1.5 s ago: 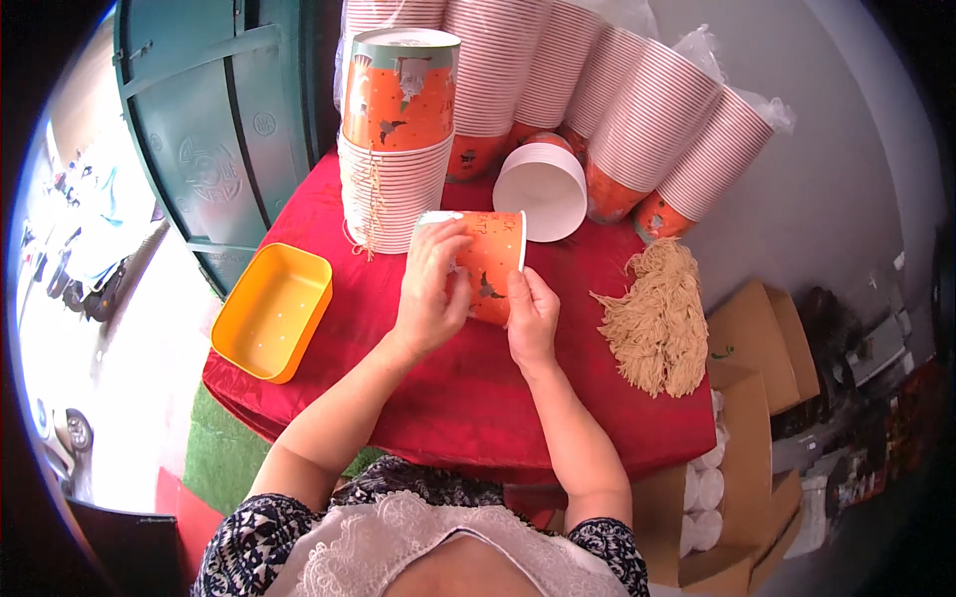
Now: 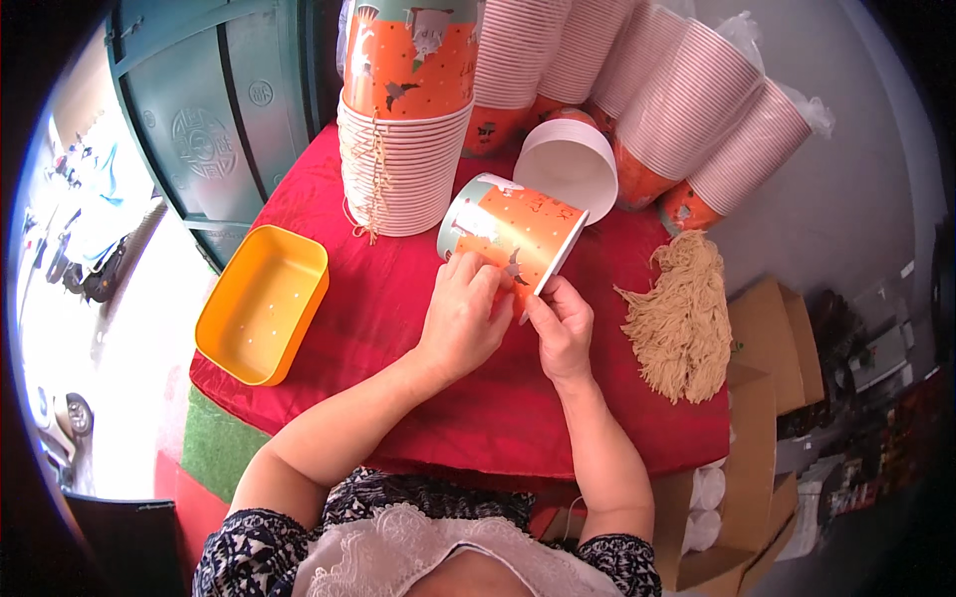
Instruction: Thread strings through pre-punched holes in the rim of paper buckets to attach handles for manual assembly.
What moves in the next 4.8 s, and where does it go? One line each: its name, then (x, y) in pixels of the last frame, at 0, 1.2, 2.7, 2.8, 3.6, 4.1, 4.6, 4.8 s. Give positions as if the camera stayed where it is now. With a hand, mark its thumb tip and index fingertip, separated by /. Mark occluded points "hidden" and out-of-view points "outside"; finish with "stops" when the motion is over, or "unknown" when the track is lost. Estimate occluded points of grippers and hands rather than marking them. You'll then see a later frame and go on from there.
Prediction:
orange patterned paper bucket: (512, 236) (516, 235) (544, 237) (545, 236) (474, 279) stops
left hand: (502, 298)/(501, 284) (502, 302)/(501, 287) (475, 269)/(473, 261) (433, 265)/(433, 252) (269, 292)/(277, 253) (325, 352)/(342, 341) (385, 396)/(401, 390) (384, 398)/(398, 394)
right hand: (531, 292)/(523, 288) (524, 299)/(519, 287) (522, 295)/(531, 293) (532, 293)/(541, 289) (508, 320)/(506, 302) (673, 371)/(673, 368) (677, 341)/(678, 345) (682, 349)/(682, 353)

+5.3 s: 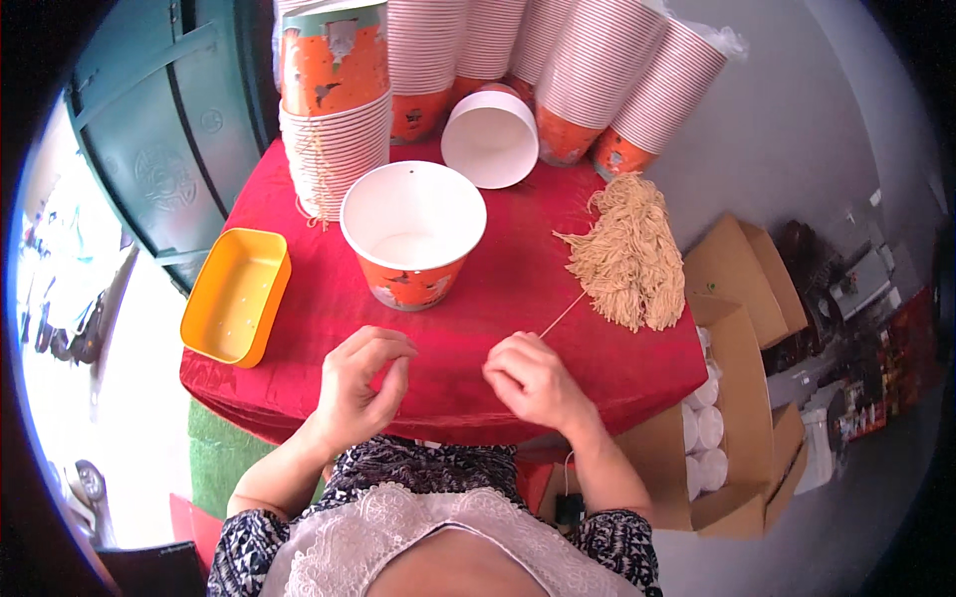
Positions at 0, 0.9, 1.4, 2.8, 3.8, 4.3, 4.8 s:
orange patterned paper bucket: (412, 237) (412, 237) (412, 237) (412, 243) (412, 229) (410, 248) (393, 219)
single tan string: (562, 316) (523, 336) (525, 350) (530, 342) (527, 345) (551, 325) (519, 340)
left hand: (399, 363)/(406, 354) (419, 353)/(414, 369) (406, 369)/(402, 370) (381, 282)/(381, 264) (441, 273)/(436, 274) (446, 315)/(432, 313) (429, 274)/(420, 279)
right hand: (497, 370)/(500, 369) (438, 365)/(437, 362) (424, 374)/(430, 378) (452, 293)/(462, 309) (448, 283)/(455, 291) (470, 292)/(471, 331) (448, 250)/(449, 270)

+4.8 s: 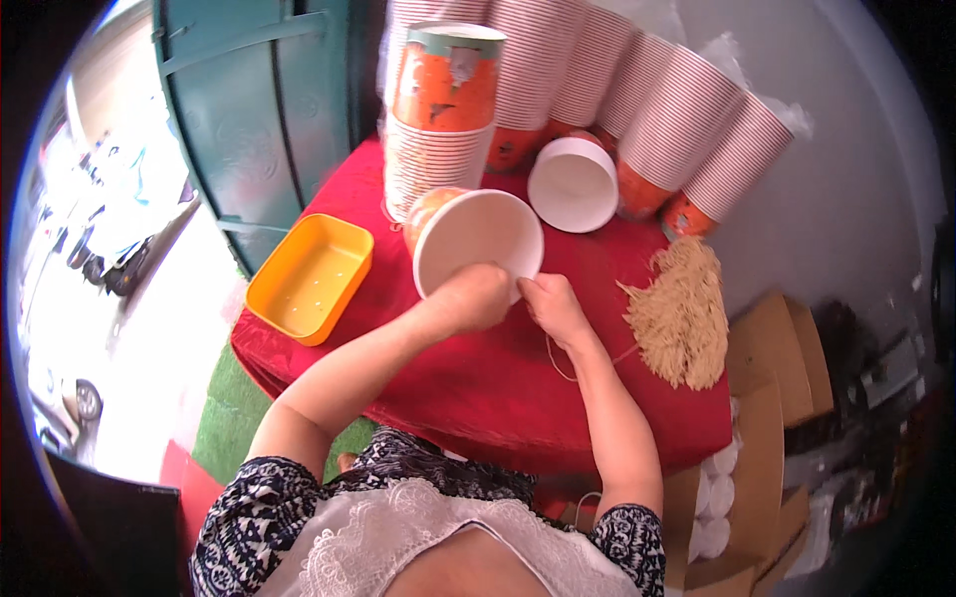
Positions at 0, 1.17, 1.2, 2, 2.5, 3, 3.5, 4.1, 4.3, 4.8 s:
single tan string: (568, 376) (604, 364) (605, 365) (591, 323) (543, 369) (543, 370) (544, 369) stops
left hand: (496, 300)/(486, 303) (513, 300)/(506, 307) (513, 301)/(505, 308) (512, 310)/(506, 308) (510, 306)/(509, 310) (511, 309)/(506, 312) (510, 310)/(502, 302) (511, 284)/(507, 300) (504, 282)/(503, 293) (484, 297)/(489, 286)
right hand: (520, 281)/(516, 300) (523, 309)/(524, 314) (524, 310)/(525, 315) (524, 320)/(523, 332) (521, 306)/(516, 292) (520, 306)/(516, 300) (522, 306)/(516, 301) (512, 304)/(511, 306) (516, 300)/(511, 303) (519, 294)/(515, 291)

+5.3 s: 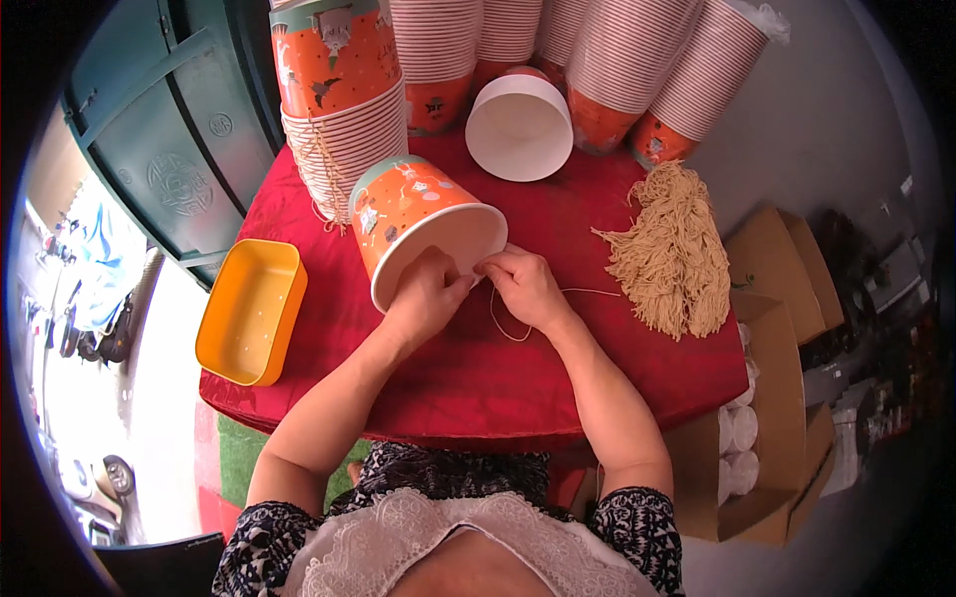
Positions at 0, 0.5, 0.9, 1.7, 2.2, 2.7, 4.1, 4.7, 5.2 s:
single tan string: (523, 339) (524, 339) (570, 291) (517, 339) (516, 337) (513, 337) (518, 335) (518, 333) (564, 291)
left hand: (467, 282)/(454, 283) (477, 279)/(471, 287) (478, 290)/(473, 283) (474, 290)/(471, 287) (464, 281)/(463, 279) (461, 284)/(463, 276) (458, 277)/(453, 269) (455, 273)/(454, 269) (453, 261)/(447, 258)
right hand: (489, 266)/(480, 263) (494, 270)/(490, 266) (479, 298)/(478, 295) (483, 276)/(483, 271) (479, 282)/(477, 277) (477, 270)/(472, 260) (479, 277)/(478, 269) (487, 289)/(486, 281) (492, 297)/(491, 291)

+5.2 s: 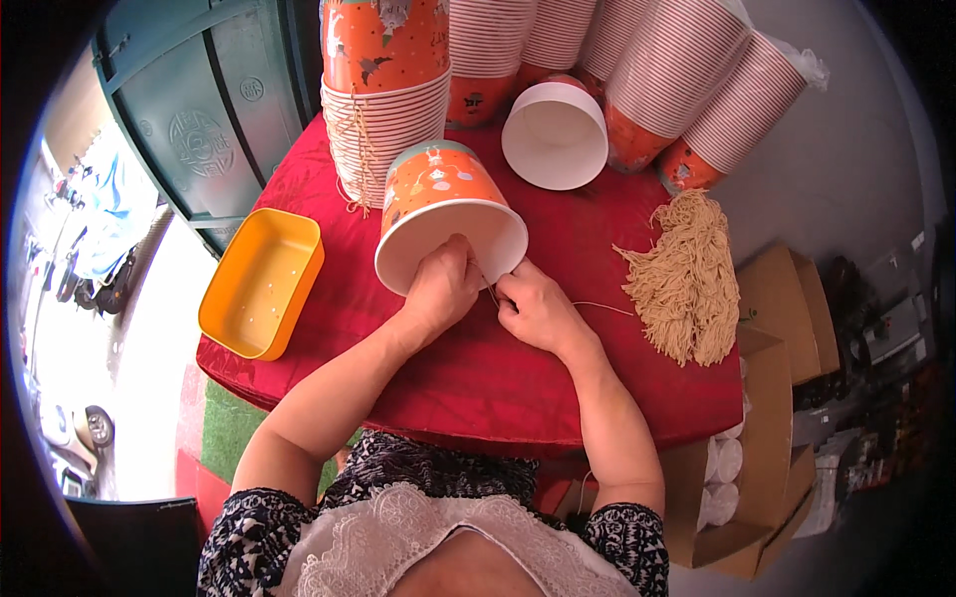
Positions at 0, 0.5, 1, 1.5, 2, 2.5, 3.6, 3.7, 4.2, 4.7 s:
single tan string: (578, 303) (578, 303) (580, 304) (583, 303) (580, 303) (556, 285) (567, 305) stops
left hand: (472, 259)/(466, 256) (474, 268)/(465, 263) (489, 268)/(485, 278) (486, 285)/(487, 278) (487, 286)/(487, 279) (485, 272)/(481, 272) (482, 259)/(486, 260) (482, 259)/(486, 260) (478, 260)/(486, 257) (473, 278)/(471, 276)
right hand: (506, 300)/(506, 294) (507, 300)/(508, 301) (510, 301)/(507, 296) (511, 296)/(509, 289) (505, 298)/(512, 296) (575, 265)/(582, 257) (490, 276)/(495, 272) stops

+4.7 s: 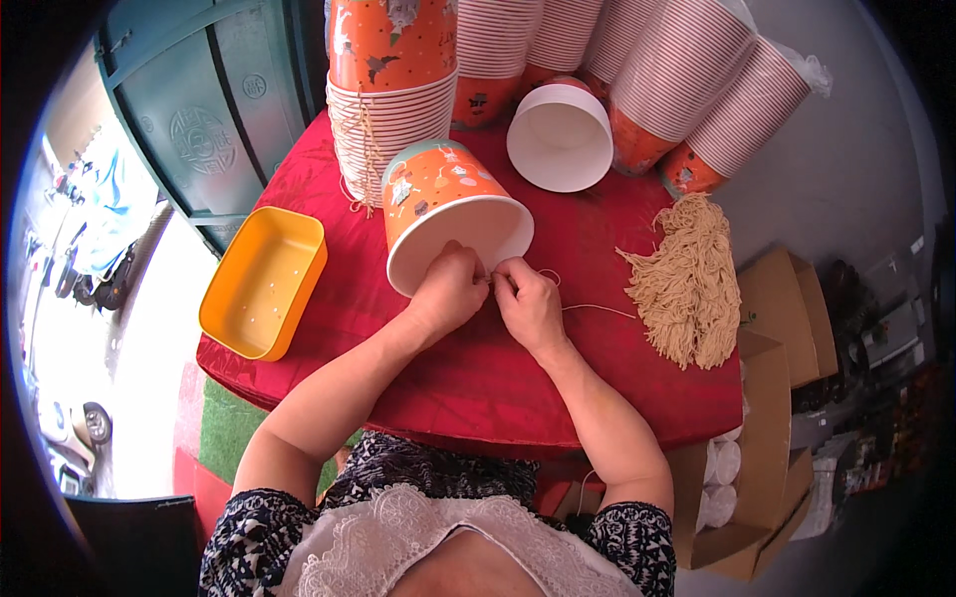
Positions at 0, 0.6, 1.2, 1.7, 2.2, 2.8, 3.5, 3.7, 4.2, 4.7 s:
left hand: (477, 279)/(476, 278) (479, 282)/(476, 280) (478, 279)/(475, 275) (475, 272)/(475, 274) (476, 286)/(476, 282) (469, 273)/(467, 275) (465, 264)/(461, 267) stops
right hand: (499, 275)/(502, 271) (497, 278)/(501, 273) (493, 283)/(494, 276) (493, 283)/(488, 277) (494, 282)/(490, 279) (497, 290)/(495, 285) (503, 301)/(495, 293) (503, 304)/(498, 299) (504, 304)/(498, 300) (500, 302)/(503, 306)

